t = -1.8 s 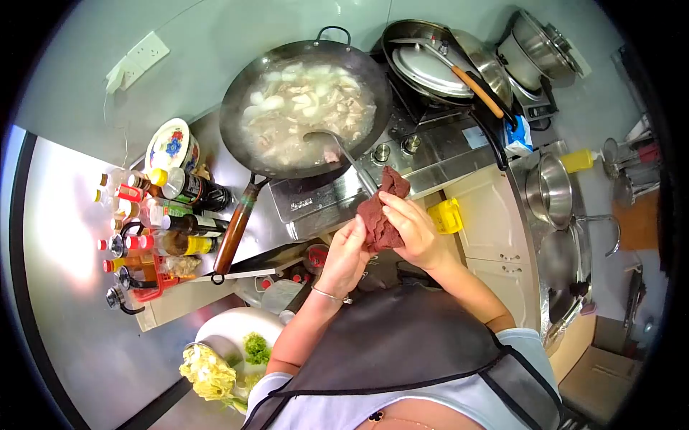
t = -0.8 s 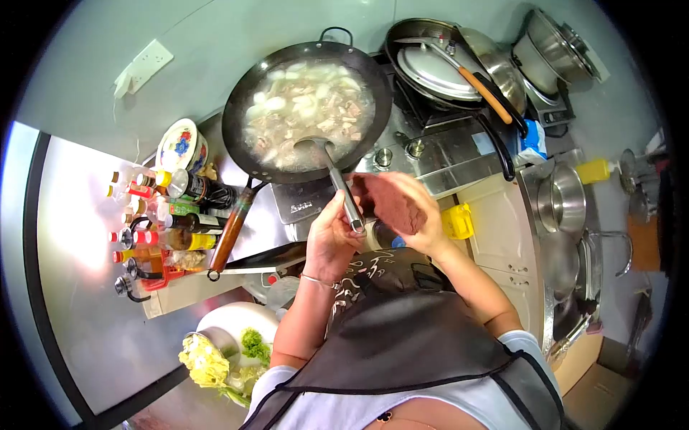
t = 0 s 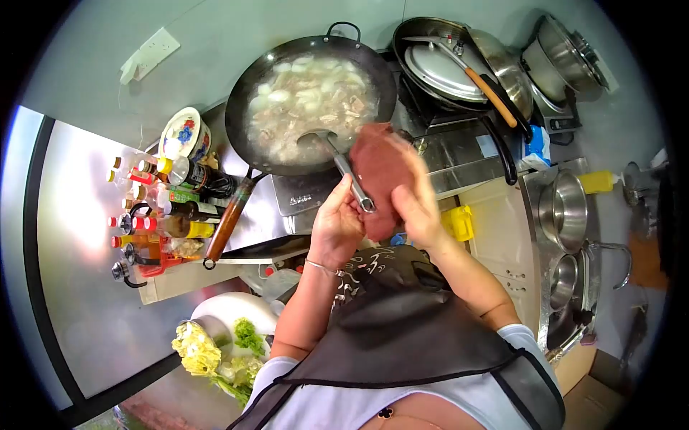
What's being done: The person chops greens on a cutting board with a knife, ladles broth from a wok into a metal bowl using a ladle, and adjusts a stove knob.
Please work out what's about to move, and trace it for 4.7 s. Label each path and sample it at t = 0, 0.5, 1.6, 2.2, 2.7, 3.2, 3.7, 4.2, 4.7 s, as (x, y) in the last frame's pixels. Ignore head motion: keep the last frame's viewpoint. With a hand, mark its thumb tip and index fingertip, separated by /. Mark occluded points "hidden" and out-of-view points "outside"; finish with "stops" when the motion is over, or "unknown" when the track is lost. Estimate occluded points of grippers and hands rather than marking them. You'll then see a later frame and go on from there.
long steel ladle: (340, 161) (339, 155) (610, 289) (602, 343) (629, 329) (540, 98) (359, 94) (338, 86) (356, 68)
reddish-brown cloth: (380, 175) (352, 191) (589, 339) (574, 385) (603, 369) (590, 163) (403, 98) (371, 81) (407, 55)
large steel bowl: (564, 211) (564, 211) (579, 216) (623, 260) (634, 232) (547, 296) (173, 329) (144, 295) (112, 244)
left hand: (342, 180)/(361, 170) (345, 181)/(363, 176) (554, 221)/(540, 220) (595, 245)/(615, 231) (608, 228)/(612, 198) (387, 322)/(375, 308) (223, 364)/(224, 362) (207, 342)/(204, 337) (157, 292)/(155, 284)
right hand: (389, 197)/(396, 139) (363, 204)/(355, 184) (600, 347)/(601, 342) (580, 395)/(581, 388) (620, 348)/(619, 339) (612, 148)/(600, 137) (409, 61)/(424, 58) (366, 44)/(382, 38) (413, 21)/(419, 20)

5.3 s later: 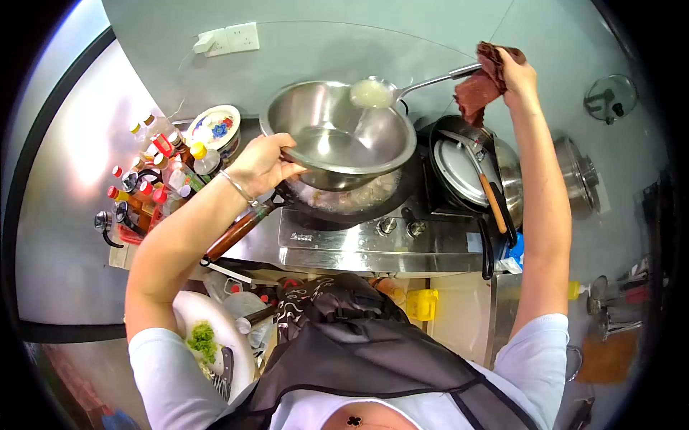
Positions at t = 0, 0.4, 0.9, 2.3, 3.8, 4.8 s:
long steel ladle: (422, 85) (394, 79) (429, 123) (409, 115) (414, 168) (528, 343)
reddish-brown cloth: (483, 83) (448, 93) (466, 171) (469, 119) (438, 214) (547, 380)
large steel bowl: (338, 133) (359, 132) (328, 98) (292, 115) (337, 82) (513, 339)
left hand: (292, 141)/(301, 146) (308, 153)/(317, 155) (291, 113)/(292, 70) (249, 122)/(243, 107) (278, 123)/(280, 99) (447, 327)/(451, 301)
right hand: (495, 45)/(495, 50) (439, 72)/(461, 62) (478, 155)/(503, 150) (482, 87)/(480, 89) (434, 206)/(453, 195) (555, 371)/(562, 370)

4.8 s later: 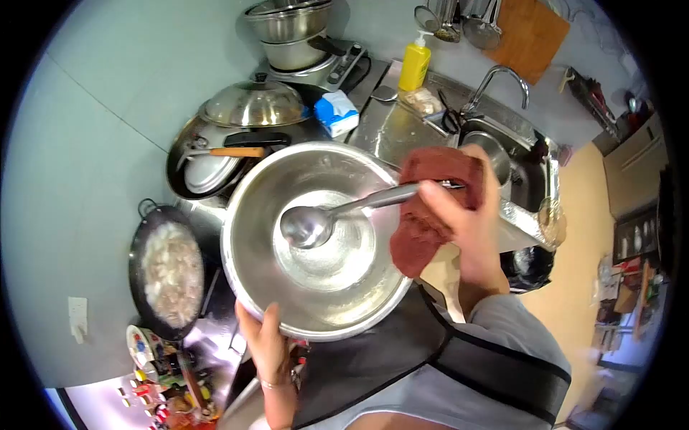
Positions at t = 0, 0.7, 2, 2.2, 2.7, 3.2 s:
long steel ladle: (357, 204) (427, 139) (416, 132) stops
reddish-brown cloth: (433, 204) (469, 165) (436, 238) (442, 242) (451, 228) (432, 178)
large steel bowl: (320, 241) (406, 128) stops
left hand: (274, 306)/(255, 285) (393, 155)/(371, 153) (240, 253)/(232, 258) (237, 249)/(229, 268) (235, 244)/(239, 266) (327, 311)/(322, 312)
right hand: (423, 184)/(439, 161) (475, 144)/(475, 141) (433, 233)/(440, 222) (441, 233)/(448, 225) (454, 213)/(463, 208) (439, 169)/(455, 155)

